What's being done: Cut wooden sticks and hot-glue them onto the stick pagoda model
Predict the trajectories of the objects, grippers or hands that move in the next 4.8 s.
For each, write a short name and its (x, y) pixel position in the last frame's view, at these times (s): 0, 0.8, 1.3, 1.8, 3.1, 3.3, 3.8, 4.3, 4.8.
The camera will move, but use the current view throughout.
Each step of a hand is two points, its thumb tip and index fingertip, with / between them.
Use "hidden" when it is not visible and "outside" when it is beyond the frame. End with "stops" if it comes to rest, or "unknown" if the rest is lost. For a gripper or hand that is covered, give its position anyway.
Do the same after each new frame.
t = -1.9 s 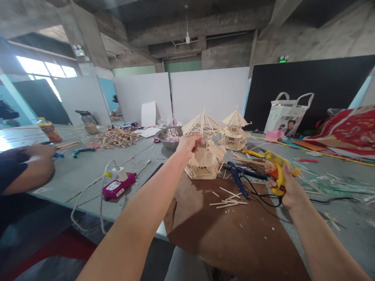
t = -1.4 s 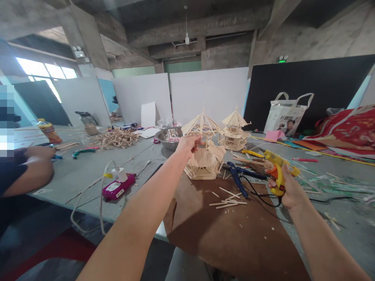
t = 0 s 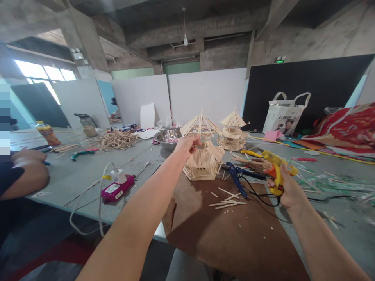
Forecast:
left hand: (200, 136)/(199, 139) (197, 133)/(200, 141) (205, 129)/(198, 119) (207, 129)/(200, 120) (213, 165)/(213, 163) (234, 205)/(227, 206) (215, 184)/(217, 185) (227, 193)/(228, 191) (222, 195)/(224, 195)

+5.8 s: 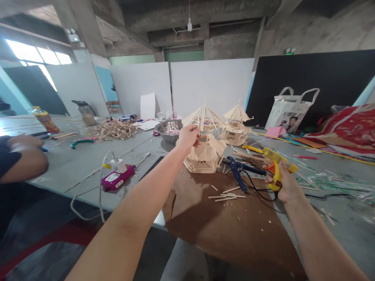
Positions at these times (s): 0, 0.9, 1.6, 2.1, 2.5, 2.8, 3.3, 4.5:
yellow hot glue gun: (277, 162) (274, 162) (275, 163) (318, 160) (319, 158) (282, 162) (269, 164) (268, 165)
thin wooden stick: (202, 121) (202, 120) (203, 121) (216, 146) (228, 177) stops
left hand: (201, 129)/(201, 131) (202, 125)/(200, 129) (202, 125)/(200, 129) (209, 154)/(207, 158) (220, 180)/(218, 182) (223, 179)/(220, 180) (253, 188)/(249, 186) (233, 179)/(233, 170)
right hand: (282, 161)/(271, 161) (278, 162)/(270, 162) (277, 162)/(270, 162) (319, 161)/(312, 165) (317, 159)/(313, 162) (281, 159)/(278, 163) (270, 161)/(268, 163) (265, 162)/(264, 164)

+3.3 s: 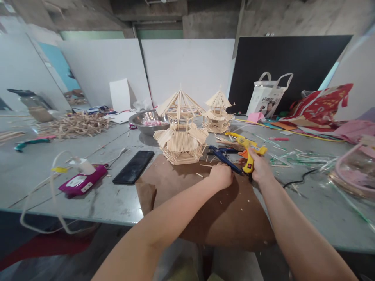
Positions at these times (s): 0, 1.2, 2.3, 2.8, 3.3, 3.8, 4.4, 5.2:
yellow hot glue gun: (247, 150) (247, 151) (247, 152) (246, 153) (246, 152) (246, 152) (247, 152) (239, 152)
thin wooden stick: hidden hidden (177, 112) (178, 111) (178, 109) (178, 109) (178, 110) (206, 153)
left hand: (234, 174)/(230, 173) (215, 168)/(215, 159) (176, 120)/(176, 124) (177, 118)/(178, 119) (178, 117)/(179, 119) (179, 117)/(180, 117) (180, 116)/(180, 117) (205, 163)/(205, 167)
right hand: (248, 147)/(246, 149) (244, 149)/(243, 151) (242, 151)/(244, 152) (242, 151)/(244, 152) (242, 151)/(243, 151) (242, 151)/(243, 152) (242, 151)/(243, 152) (240, 154)/(234, 155)

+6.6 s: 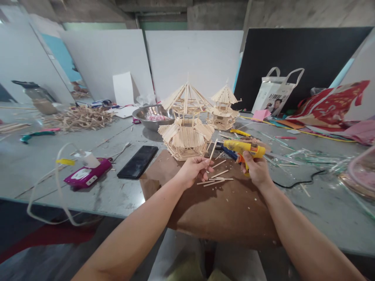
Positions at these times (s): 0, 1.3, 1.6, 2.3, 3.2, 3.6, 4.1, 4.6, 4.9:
yellow hot glue gun: (244, 150) (239, 154) (238, 155) (237, 158) (220, 102) (201, 97) stops
thin wooden stick: (213, 150) (210, 147) (210, 148) (209, 147) (177, 133) stops
left hand: (211, 160)/(212, 164) (209, 158)/(211, 161) (208, 158)/(211, 161) (207, 158)/(210, 159) (182, 144)/(184, 148) stops
right hand: (244, 152)/(240, 157) (237, 159)/(236, 165) unknown

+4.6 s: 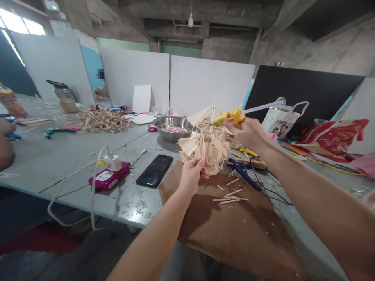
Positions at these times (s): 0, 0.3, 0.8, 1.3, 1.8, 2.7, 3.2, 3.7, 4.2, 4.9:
yellow hot glue gun: (230, 119) (230, 119) (276, 161) (281, 168) stops
thin wooden stick: (203, 147) (203, 147) (203, 132) (212, 121) stops
left hand: (207, 159)/(207, 162) (207, 159)/(207, 162) (206, 144)/(205, 148) (209, 131)/(207, 133) (211, 130)/(211, 131) (210, 128)/(210, 129) (210, 128)/(210, 130) (210, 128)/(210, 130) (211, 128)/(210, 130) (208, 134)/(204, 142)
right hand: (225, 124)/(230, 130) (227, 124)/(231, 128) (278, 159)/(269, 163) (288, 167)/(275, 169) stops

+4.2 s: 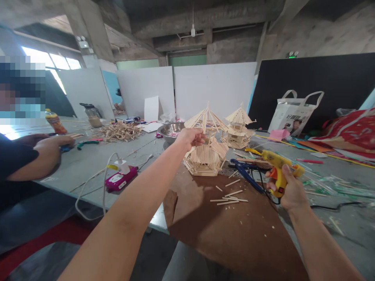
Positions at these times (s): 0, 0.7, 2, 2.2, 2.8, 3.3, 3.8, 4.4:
yellow hot glue gun: (281, 166) (281, 166) (271, 167) (269, 167) stops
thin wooden stick: (233, 183) (233, 183) (233, 183) (233, 183) (235, 182) (218, 155) (201, 126) (203, 125)
left hand: (204, 130)/(204, 133) (200, 137)/(198, 144) (226, 182)/(226, 183) (232, 185)/(229, 184) (227, 192)/(229, 189) (212, 166)/(216, 165) (201, 136)/(201, 133) (201, 133)/(201, 130)
right hand: (285, 166)/(275, 168) (286, 166)/(275, 167) (276, 166)/(266, 166) (274, 166)/(265, 168) stops

